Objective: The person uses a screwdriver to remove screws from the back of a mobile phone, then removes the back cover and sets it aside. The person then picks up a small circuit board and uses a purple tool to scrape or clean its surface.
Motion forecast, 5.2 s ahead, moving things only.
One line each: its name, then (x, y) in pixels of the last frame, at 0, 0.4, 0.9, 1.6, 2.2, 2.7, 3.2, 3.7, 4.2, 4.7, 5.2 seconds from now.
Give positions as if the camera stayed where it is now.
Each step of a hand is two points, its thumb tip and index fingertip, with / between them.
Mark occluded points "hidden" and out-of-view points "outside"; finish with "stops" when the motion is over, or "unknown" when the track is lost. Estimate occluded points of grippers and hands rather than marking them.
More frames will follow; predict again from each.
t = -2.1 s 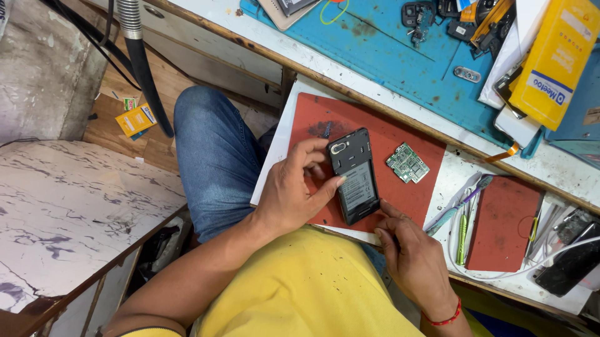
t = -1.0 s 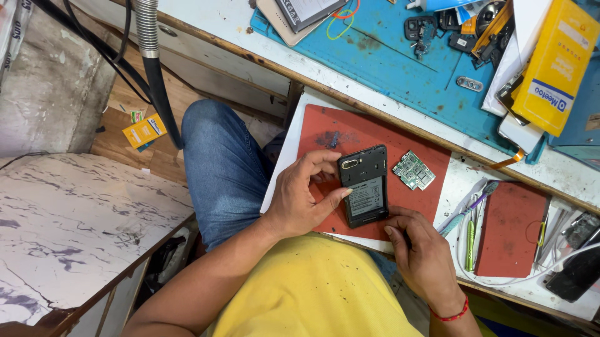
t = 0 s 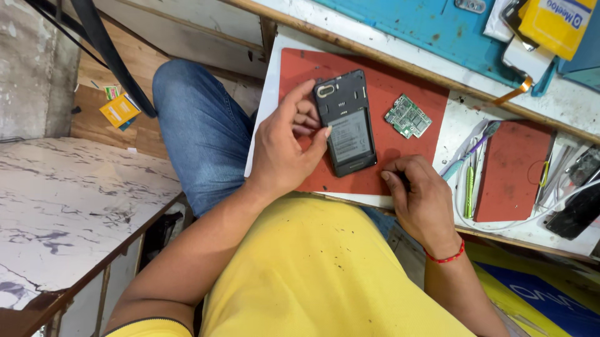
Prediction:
black mobile phone body: (345, 123) (344, 120) (343, 119) (346, 129) (352, 130) (341, 126) (315, 123) (358, 148) (296, 105) (314, 112) (305, 109)
phone battery: outside outside outside outside outside outside outside outside outside outside (391, 101)
black and yellow screwdriver: (403, 179) (399, 180) (398, 181) hidden hidden hidden hidden (415, 166) (420, 220) stops
left hand: (326, 133)/(312, 81) (324, 125)/(314, 75) (324, 122)/(313, 72) (325, 133)/(316, 84) (334, 134)/(327, 85) (325, 134)/(313, 81) (302, 130)/(308, 105) (345, 146)/(358, 123) (271, 87)/(288, 75) (313, 99)/(316, 81) (299, 104)/(305, 81)
right hand: (387, 174)/(390, 170) (380, 171)/(384, 170) (379, 171)/(383, 168) (407, 88)/(416, 85) outside (412, 143)/(421, 130) (390, 144)/(413, 125) (372, 166)/(404, 132) (327, 71)/(336, 50) outside (384, 116)/(388, 88)

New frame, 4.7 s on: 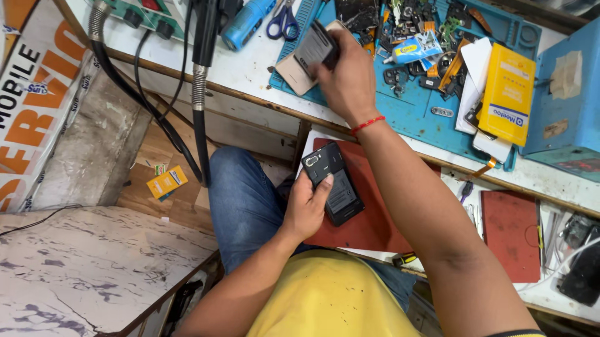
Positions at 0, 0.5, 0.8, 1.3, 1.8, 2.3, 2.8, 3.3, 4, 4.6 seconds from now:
black mobile phone body: (333, 183) (325, 181) (331, 180) (335, 174) (339, 176) (341, 177) (349, 182) (322, 167) (322, 163) (335, 163)
phone battery: (316, 49) (389, 174) (376, 211) (356, 200) (361, 191) (348, 190) (352, 193) (329, 172) (329, 169) (343, 177)
gold phone back cover: (300, 69) (300, 69) (300, 69) (300, 69) (300, 69) (300, 69) (300, 69) (300, 69) (416, 73) (376, 163)
left hand: (332, 173)/(334, 160) (320, 177)/(325, 160) (316, 175)/(330, 166) (315, 175)/(333, 170) (323, 177)/(341, 175) (338, 188)/(344, 178) (351, 211)/(348, 186) (328, 183)/(325, 163) (328, 181)/(325, 158) (316, 170)/(340, 157)
right hand: (298, 59)/(323, 18) (391, 186)/(391, 165) (384, 214)/(383, 189) (369, 210)/(373, 192) (366, 212)/(362, 210) (352, 228)/(341, 213) (366, 206)/(364, 197) (344, 115)/(342, 100) (438, 89)/(455, 75) (410, 186)/(410, 174)

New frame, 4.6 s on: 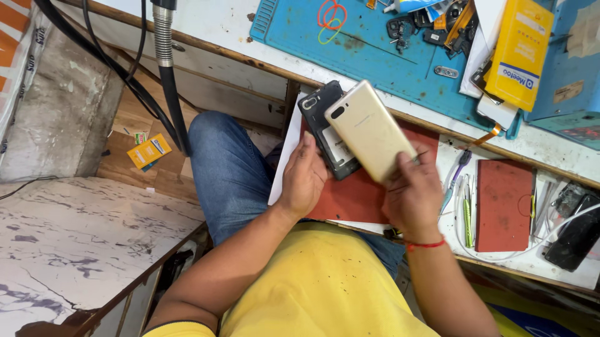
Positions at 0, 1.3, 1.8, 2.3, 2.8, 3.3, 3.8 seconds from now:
black mobile phone body: (327, 130) (361, 178) (349, 160) (340, 167) (350, 167) (344, 162) (355, 163)
gold phone back cover: (371, 130) (363, 187) (351, 166) (344, 164) (353, 167) (346, 162) (357, 159)
left hand: (307, 138)/(332, 124) (352, 183)/(355, 171) (307, 161)/(310, 143) (305, 164)/(302, 139) (335, 170)/(339, 156) (338, 168)/(340, 156) (340, 164)/(340, 156)
right hand: (405, 155)/(406, 142) (374, 181)/(372, 175) (379, 178)/(383, 164) (371, 182)/(382, 149) (364, 174)/(362, 160) (353, 168)/(354, 157) (385, 165)/(379, 153)

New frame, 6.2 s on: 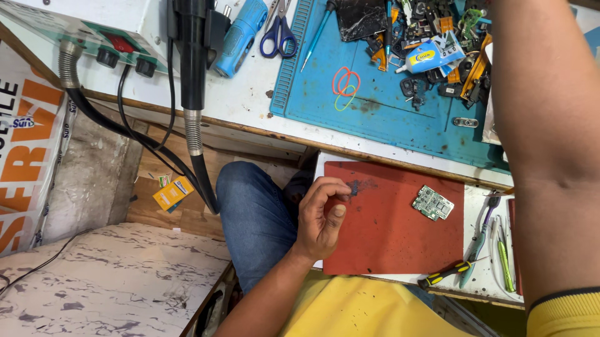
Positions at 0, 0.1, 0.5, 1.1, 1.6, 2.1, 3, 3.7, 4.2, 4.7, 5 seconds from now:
small green circuit board: (432, 203) (432, 203) (432, 203) (425, 208) (383, 216) (386, 212) (383, 209) (382, 210) (382, 210) (379, 206) (378, 204)
purple and teal toothbrush: (480, 236) (480, 236) (480, 236) (480, 236) (479, 233) (433, 221) (409, 218) (413, 207) (407, 206) (391, 221) (380, 221)
black and yellow screwdriver: (444, 273) (444, 273) (444, 273) (442, 279) (472, 277) stops
left hand: (342, 208)/(349, 193) (342, 207)/(350, 192) (350, 199)/(343, 190) (401, 216)/(412, 191) (366, 228)/(357, 192) (374, 225)/(359, 195) (372, 224)/(358, 201) (370, 224)/(357, 199) (364, 224)/(351, 201) (359, 219)/(346, 195) (357, 215)/(347, 189)

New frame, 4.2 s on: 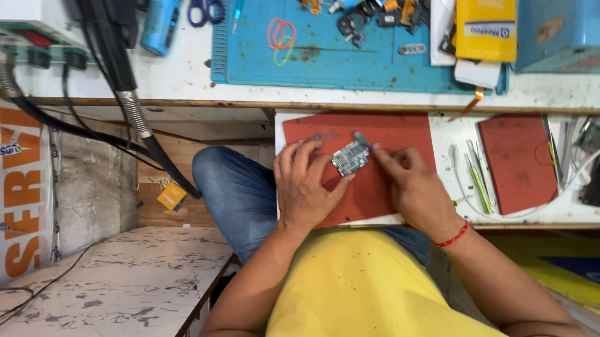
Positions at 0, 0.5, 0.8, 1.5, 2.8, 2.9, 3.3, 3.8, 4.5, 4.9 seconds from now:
purple and teal toothbrush: (371, 147) (356, 164) (347, 165) (350, 164) (373, 146) (349, 166) (363, 152) (355, 155) (364, 149) (366, 145)
left hand: (347, 178)/(329, 159) (341, 175)/(323, 154) (339, 172)/(324, 149) (344, 166)/(329, 143) (344, 169)/(331, 143) (345, 169)/(331, 144) (345, 171)/(330, 147) (341, 175)/(326, 150) (347, 172)/(330, 147) (346, 173)/(330, 149)
right hand: (393, 188)/(368, 156) (386, 184)/(359, 152) (382, 184)/(355, 155) (381, 180)/(359, 153) (394, 177)/(373, 147) (387, 183)/(363, 156) (389, 175)/(366, 151) (388, 178)/(363, 150) (395, 179)/(368, 151) (397, 178)/(371, 151)

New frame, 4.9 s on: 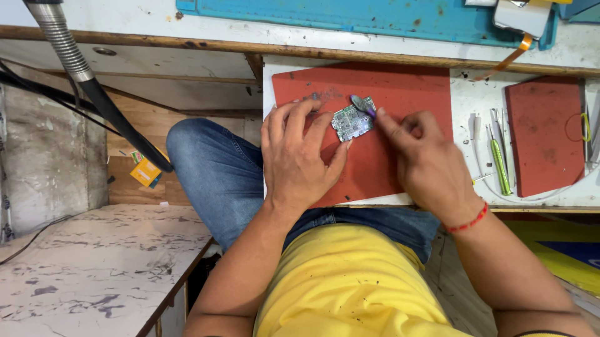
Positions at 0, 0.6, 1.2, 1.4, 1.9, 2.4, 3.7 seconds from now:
purple and teal toothbrush: (372, 112) (361, 146) (373, 125) (359, 132) (377, 113) (374, 122) (352, 139)
right hand: (401, 154)/(375, 122) (399, 176)/(371, 133) (396, 168)/(376, 127) (391, 164)/(368, 125) (402, 161)/(374, 123) (400, 164)/(375, 125) (394, 162)/(365, 124)

